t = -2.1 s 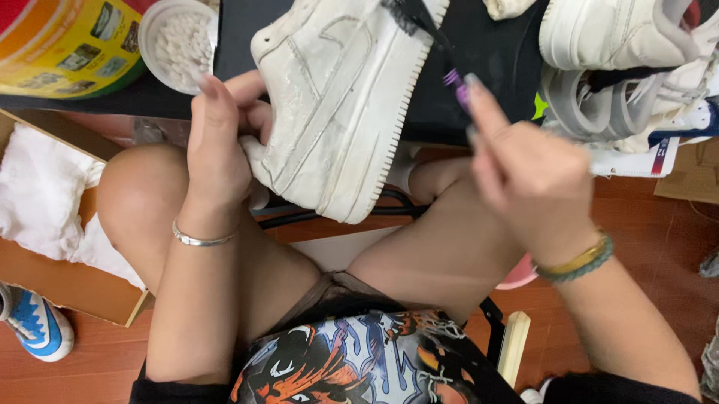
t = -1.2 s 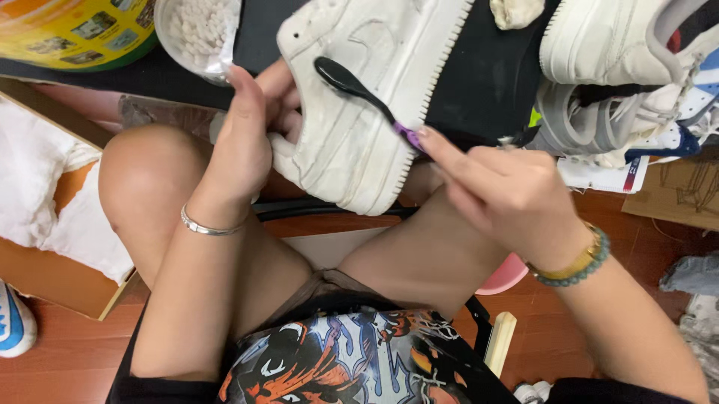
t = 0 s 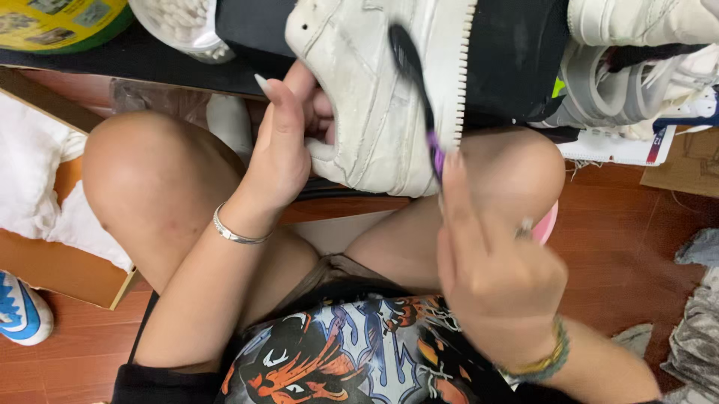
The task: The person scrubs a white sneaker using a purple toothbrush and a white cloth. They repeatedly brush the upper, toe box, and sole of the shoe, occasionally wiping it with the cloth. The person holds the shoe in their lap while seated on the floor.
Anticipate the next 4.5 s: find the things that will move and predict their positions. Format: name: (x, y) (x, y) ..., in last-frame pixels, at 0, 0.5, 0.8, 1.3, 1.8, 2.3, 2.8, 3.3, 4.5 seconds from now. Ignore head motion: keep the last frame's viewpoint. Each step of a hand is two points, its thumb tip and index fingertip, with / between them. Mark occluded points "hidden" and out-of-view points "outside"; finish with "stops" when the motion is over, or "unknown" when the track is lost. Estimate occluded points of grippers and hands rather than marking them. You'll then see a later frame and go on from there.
white unlaced sneaker: (393, 34) (396, 60) (394, 60) (371, 67) (374, 75) (384, 70) (371, 68) (356, 11) outside
purple and black toothbrush: (435, 149) (434, 152) (417, 248) (408, 230) (423, 196) (453, 181) (451, 222) (430, 211) (435, 166)
left hand: (270, 86)/(345, 50) (306, 111)/(364, 43) (263, 124)/(348, 55) (180, 110)/(325, 60) (198, 118)/(332, 61) (272, 141)/(332, 67) (286, 152)/(312, 70) outside (185, 4)/(277, 86)
right hand: (462, 211)/(460, 155) (441, 216)/(447, 171) (423, 278)/(431, 239) (422, 263)/(426, 225) (439, 233)/(443, 195) (465, 227)/(472, 193) (454, 243)/(464, 213) (442, 232)/(450, 198) (453, 161)/(458, 147)

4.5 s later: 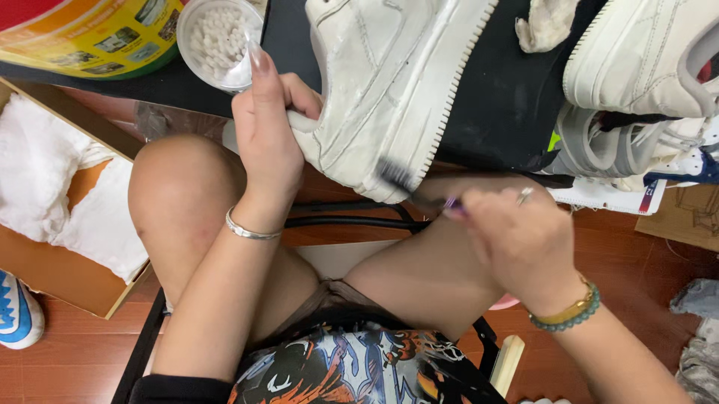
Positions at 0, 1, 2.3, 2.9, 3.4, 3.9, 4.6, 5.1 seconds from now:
white unlaced sneaker: (399, 45) (397, 76) (403, 84) (412, 93) (418, 118) (461, 140) (418, 154) (409, 152)
purple and black toothbrush: (452, 205) (465, 193) (489, 147) (511, 111) (443, 202) (533, 191) (469, 225) (467, 201)
left hand: (254, 59)/(316, 126) (266, 42)/(309, 110) (283, 51)/(321, 114) (298, 56)/(321, 129) (304, 92)/(308, 163) (327, 181)/(318, 213) (367, 306)/(328, 296) (371, 290)/(340, 287)
right hand: (469, 203)/(474, 190) (468, 216)/(472, 206) (488, 169)/(505, 168) (507, 124)/(525, 136) (516, 162)/(529, 178) (526, 195)/(528, 204) (468, 229)/(479, 232) (466, 209)/(475, 215)

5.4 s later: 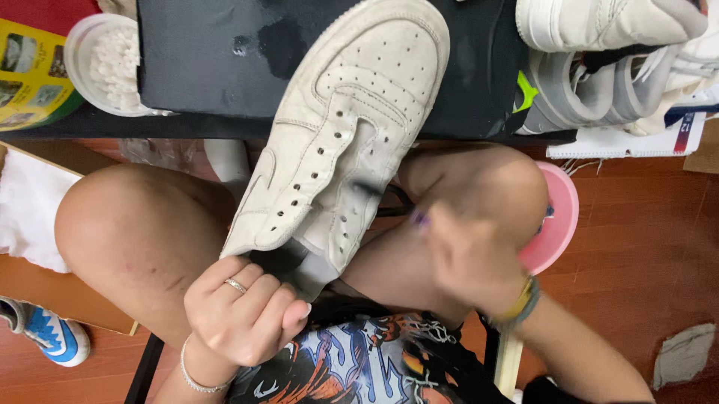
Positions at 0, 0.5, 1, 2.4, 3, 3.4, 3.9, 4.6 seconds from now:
white unlaced sneaker: (343, 140) (343, 127) (341, 128) (332, 117) (334, 122) (334, 127) (324, 124) (334, 125)
purple and black toothbrush: (419, 219) (412, 268) (421, 222) (440, 118) (420, 105) (460, 139) (486, 162) (425, 150)
left hand: (307, 285)/(284, 289) (310, 282)/(291, 287) (310, 285)/(288, 287) (322, 271)/(297, 283) (327, 273)/(297, 287) (333, 273)/(305, 282) (319, 269)/(294, 277) (327, 267)/(300, 274)
right hand: (427, 230)/(436, 226) (412, 275)/(420, 273) (433, 235)/(432, 229) (440, 129)/(471, 143) (423, 123)/(459, 128) (454, 155)/(486, 155) (469, 170)/(503, 164) (433, 153)/(453, 161)

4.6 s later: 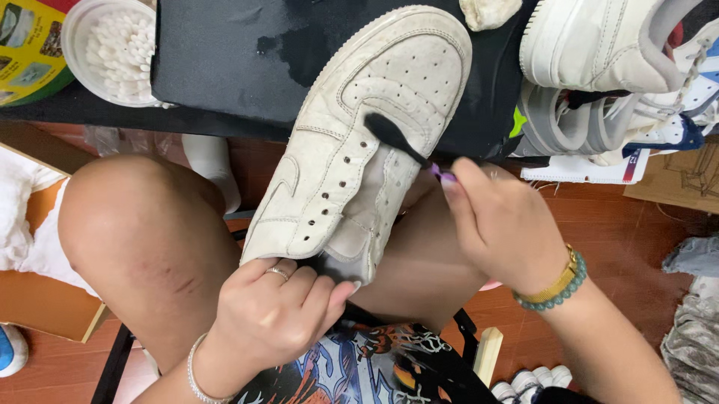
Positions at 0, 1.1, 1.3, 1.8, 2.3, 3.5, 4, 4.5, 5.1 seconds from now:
white unlaced sneaker: (359, 146) (348, 142) (347, 139) (350, 145) (353, 142) (359, 136) (349, 146) (349, 173) (292, 75)
purple and black toothbrush: (442, 174) (491, 182) (451, 159) (452, 165) (427, 150) (433, 144) (563, 150) outside outside
left hand: (346, 280)/(319, 287) (339, 274)/(311, 292) (336, 271)/(310, 292) (343, 276)/(315, 292) (343, 274)/(317, 288) (338, 277)/(325, 287) (334, 284)/(321, 294) (322, 293)/(310, 308) (328, 265)/(283, 278)
right hand: (450, 178)/(465, 186) (490, 188)/(486, 182) (461, 169)/(468, 174) (456, 176)/(467, 179) (439, 161)/(454, 168) (451, 157)/(463, 173) (545, 178)/(565, 148) outside outside

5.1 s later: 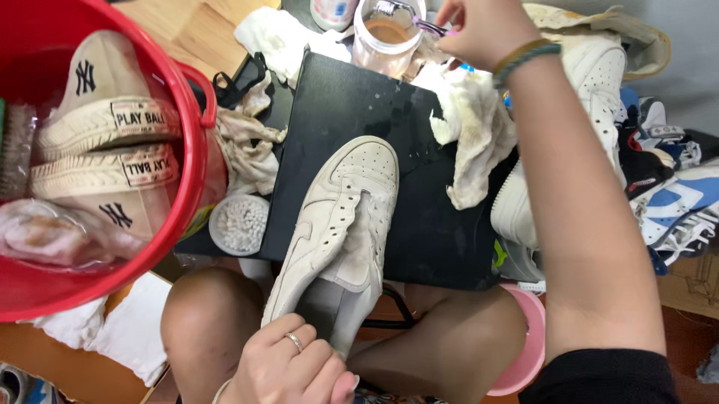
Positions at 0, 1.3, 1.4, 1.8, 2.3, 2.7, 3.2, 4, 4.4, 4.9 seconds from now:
white unlaced sneaker: (337, 238) (362, 206) (355, 240) (347, 308) (352, 306) (354, 304) (354, 303) (348, 293) stops
purple and black toothbrush: (434, 28) (497, 122) (484, 181) (426, 310) (435, 290) (433, 286) (416, 311) (410, 297) (413, 316) (426, 291)
left hand: (351, 364)/(320, 371) (378, 321)/(350, 335) (364, 364)/(336, 372) outside outside outside outside outside outside outside
right hand: (442, 42)/(443, 30) (530, 122)/(529, 114) (523, 190)/(521, 179) (437, 338)/(431, 309) (458, 330)/(442, 294) (466, 328)/(441, 292) (444, 359)/(424, 316) (425, 336)/(420, 304) (415, 340)/(424, 314) (435, 326)/(436, 297)

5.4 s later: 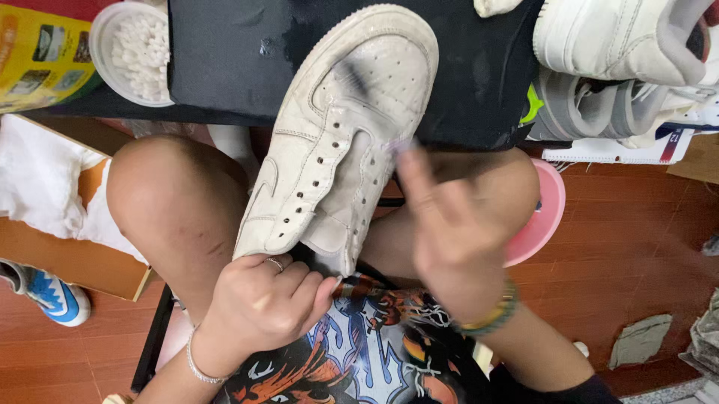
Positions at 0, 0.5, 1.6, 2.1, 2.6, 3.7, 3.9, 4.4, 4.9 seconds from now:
white unlaced sneaker: (337, 144) (338, 154) (327, 156) (331, 143) (333, 151) (336, 152) (325, 155) stops
purple and black toothbrush: (395, 146) (395, 152) (403, 190) (432, 216) (403, 185) (402, 182) (407, 157) (397, 177) (431, 131)
left hand: (329, 277)/(303, 294) (331, 277)/(301, 293) (330, 278)/(297, 296) (330, 290)/(310, 281) (328, 279)/(300, 295) (320, 274)/(293, 288) (319, 267)/(290, 291) stops
right hand: (439, 212)/(412, 155) (455, 221)/(408, 153) (461, 243)/(408, 196) (469, 270)/(450, 218) (462, 225)/(412, 181) (462, 205)/(408, 179) (479, 181)/(414, 150) (438, 215)/(409, 170) (474, 169)/(442, 130)

